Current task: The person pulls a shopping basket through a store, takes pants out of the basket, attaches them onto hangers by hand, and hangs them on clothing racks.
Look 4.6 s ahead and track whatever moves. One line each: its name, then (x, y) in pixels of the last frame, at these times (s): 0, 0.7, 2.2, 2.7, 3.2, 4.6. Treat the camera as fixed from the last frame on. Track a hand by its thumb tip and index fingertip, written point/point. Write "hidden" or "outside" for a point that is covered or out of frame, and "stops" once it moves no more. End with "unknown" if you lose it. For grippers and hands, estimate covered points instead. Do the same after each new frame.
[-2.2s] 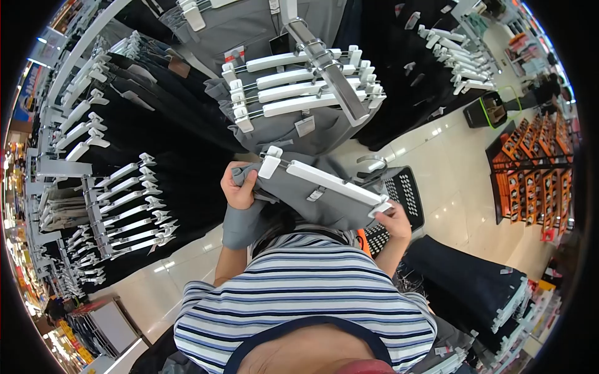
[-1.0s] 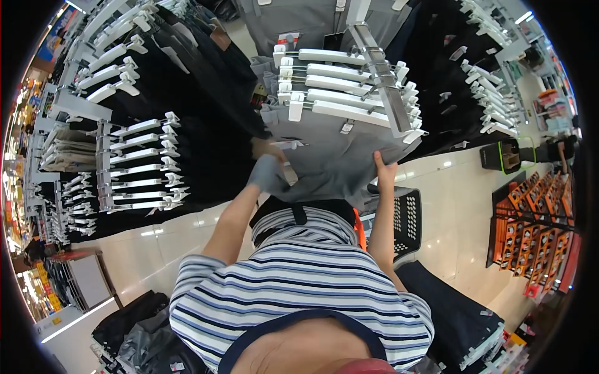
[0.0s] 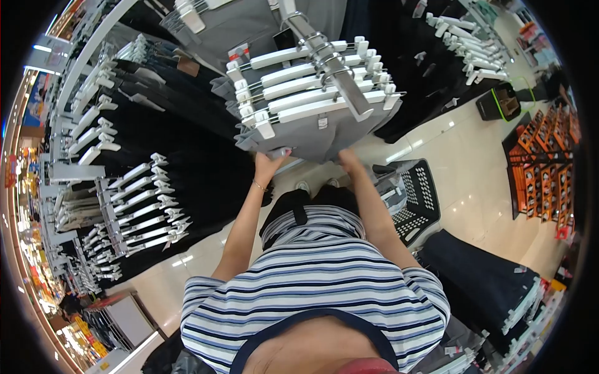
gray pants with black tag on white clip hanger: (391, 194) (391, 194) (391, 194) (390, 193) (399, 175) (391, 200)
left hand: (287, 155)/(279, 145) (275, 144)/(271, 140) (287, 167)/(286, 166) (297, 179)/(299, 179) (306, 195)/(306, 197) (372, 221)/(375, 220)
right hand: (338, 149)/(337, 151) (330, 155)/(330, 154) (376, 177)/(377, 171) (396, 175)/(387, 176) (407, 182)/(406, 179) (428, 201)/(419, 190)

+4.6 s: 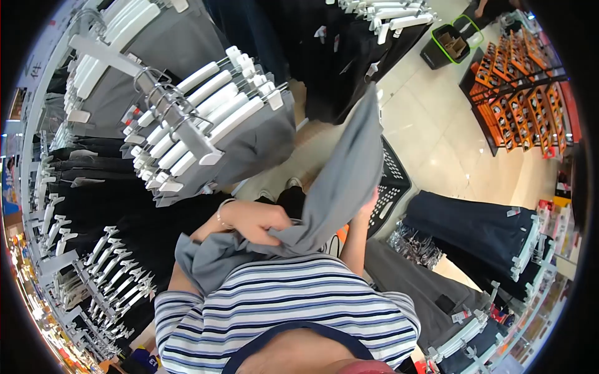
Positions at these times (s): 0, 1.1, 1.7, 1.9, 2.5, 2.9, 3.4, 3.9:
gray pants with black tag on white clip hanger: (332, 196) (319, 225) (233, 247) (203, 272) (242, 232) hidden hidden hidden
left hand: (279, 248)/(285, 245) (269, 215)/(265, 168) (258, 209)/(271, 196) (233, 220)/(246, 205) (174, 197)/(176, 185) (154, 214)/(158, 201) (156, 205)/(162, 197) (169, 207)/(161, 207)
right hand: (377, 183)/(366, 174) (344, 239)/(340, 223) (263, 261)/(258, 236) (341, 220)/(332, 209) (379, 180)/(383, 158) (311, 143)/(318, 125) (286, 124)/(289, 113) (298, 113)/(292, 107)

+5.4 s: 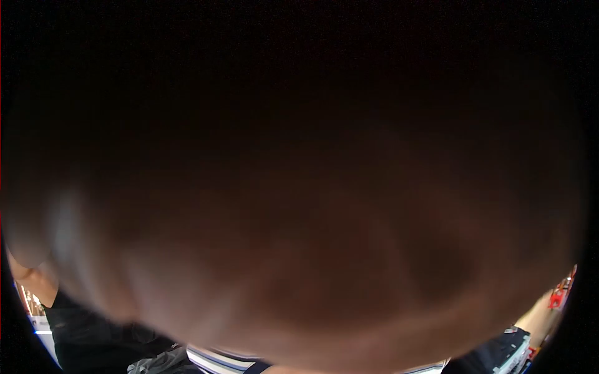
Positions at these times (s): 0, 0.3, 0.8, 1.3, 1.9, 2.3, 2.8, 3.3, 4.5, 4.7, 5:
gray pants with black tag on white clip hanger: hidden hidden hidden hidden hidden (358, 177) (362, 173) (351, 173) (313, 176) (307, 173) (307, 176)
left hand: (287, 165)/(286, 161) (285, 164)/(286, 158) (280, 157)/(277, 152) (289, 164)/(281, 159) (290, 173)/(278, 169) (294, 172)/(290, 167) (291, 168)/(285, 163) (293, 163)/(284, 152) (295, 174)/(288, 169) (292, 177)/(287, 171) (290, 176)/(286, 170)
right hand: (309, 151)/(313, 140) (308, 152)/(311, 140) (313, 152)/(313, 141) (320, 159)/(320, 149) (315, 156)/(315, 147) (308, 154)/(307, 147) (304, 152)/(302, 142) (407, 170)/(422, 161) (307, 160)/(309, 140) (295, 159)/(297, 140) (300, 164)/(300, 146)

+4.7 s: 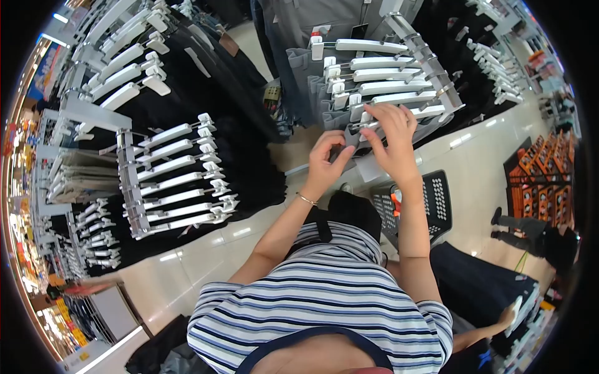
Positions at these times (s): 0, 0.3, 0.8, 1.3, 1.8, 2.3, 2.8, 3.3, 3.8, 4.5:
gray pants with black tag on white clip hanger: (374, 145) (372, 148) (369, 152) (388, 155) (374, 147) (378, 148) (383, 151) (379, 150) (370, 148) (357, 147)
left hand: (352, 150)/(346, 143) (349, 148)/(344, 142) (330, 138)/(326, 133) (322, 148)/(318, 145) (327, 162)/(323, 155) (330, 167)/(327, 147) (339, 170)/(336, 167) (334, 179)/(337, 166) (325, 164)/(322, 153) (310, 144)/(308, 135)
right hand: (367, 131)/(371, 110) (369, 135)/(371, 117) (366, 123)/(372, 107) (370, 123)/(394, 111) (328, 164)/(342, 152) (342, 173)/(352, 169) (345, 177)/(359, 179) (335, 180)/(348, 175) (339, 176)/(340, 162) (363, 93)/(361, 74)

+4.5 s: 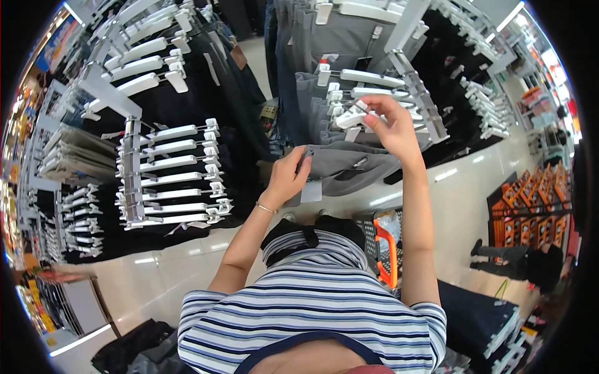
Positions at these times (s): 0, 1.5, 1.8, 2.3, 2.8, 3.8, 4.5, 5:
gray pants with black tag on white clip hanger: (351, 166) (364, 169) (365, 170) (398, 160) (382, 163) (370, 162) stops
left hand: (308, 160)/(307, 152) (331, 162)/(334, 151) (340, 158)/(337, 148) (342, 156)/(336, 147) (344, 156)/(338, 147) (345, 154)/(327, 134) (330, 156)/(319, 146) (341, 226)/(345, 210)
right hand: (362, 119)/(362, 102) (373, 140)/(366, 129) (369, 144)/(365, 131) (379, 156)/(383, 138) (428, 157)/(430, 152) (414, 156)/(408, 154) (394, 223)/(406, 219) (373, 255)/(379, 259)

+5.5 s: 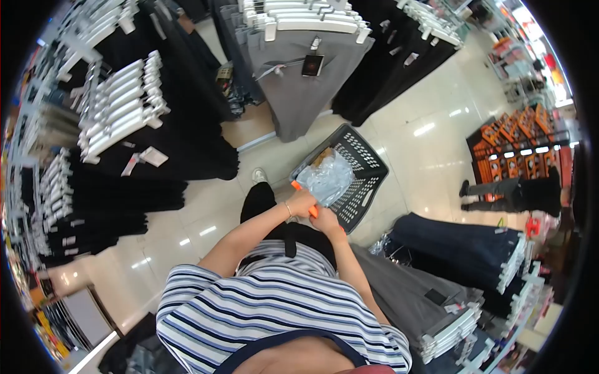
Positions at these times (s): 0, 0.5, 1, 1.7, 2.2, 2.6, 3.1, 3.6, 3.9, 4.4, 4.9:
dark shopping basket with orange handle: (339, 180) (299, 206) (230, 233) (179, 263) (162, 252) (153, 245) (143, 246) stops
black pants with paper tags: (164, 157) (164, 157) (164, 157) (164, 157) (164, 157) (164, 157) (167, 165) (151, 173) (148, 175) (155, 164) (152, 167)
left hand: (309, 213)/(309, 207) (287, 259)/(285, 252) (256, 292)/(251, 287) (218, 289)/(214, 285) (191, 278)/(193, 277) (171, 266)/(162, 272) (160, 184)/(160, 173) (128, 178)/(142, 168) (127, 185)/(141, 174) (150, 183)/(155, 176) (134, 172)/(144, 189)
right hand: (312, 215)/(316, 210) (290, 261)/(290, 251) (260, 292)/(256, 287) (217, 288)/(211, 286) (184, 172)/(190, 152) (177, 151)/(180, 144) (187, 147)/(191, 145) (166, 161)/(167, 166) (160, 154)/(146, 163) (176, 156)/(174, 157) (171, 149)/(169, 154)

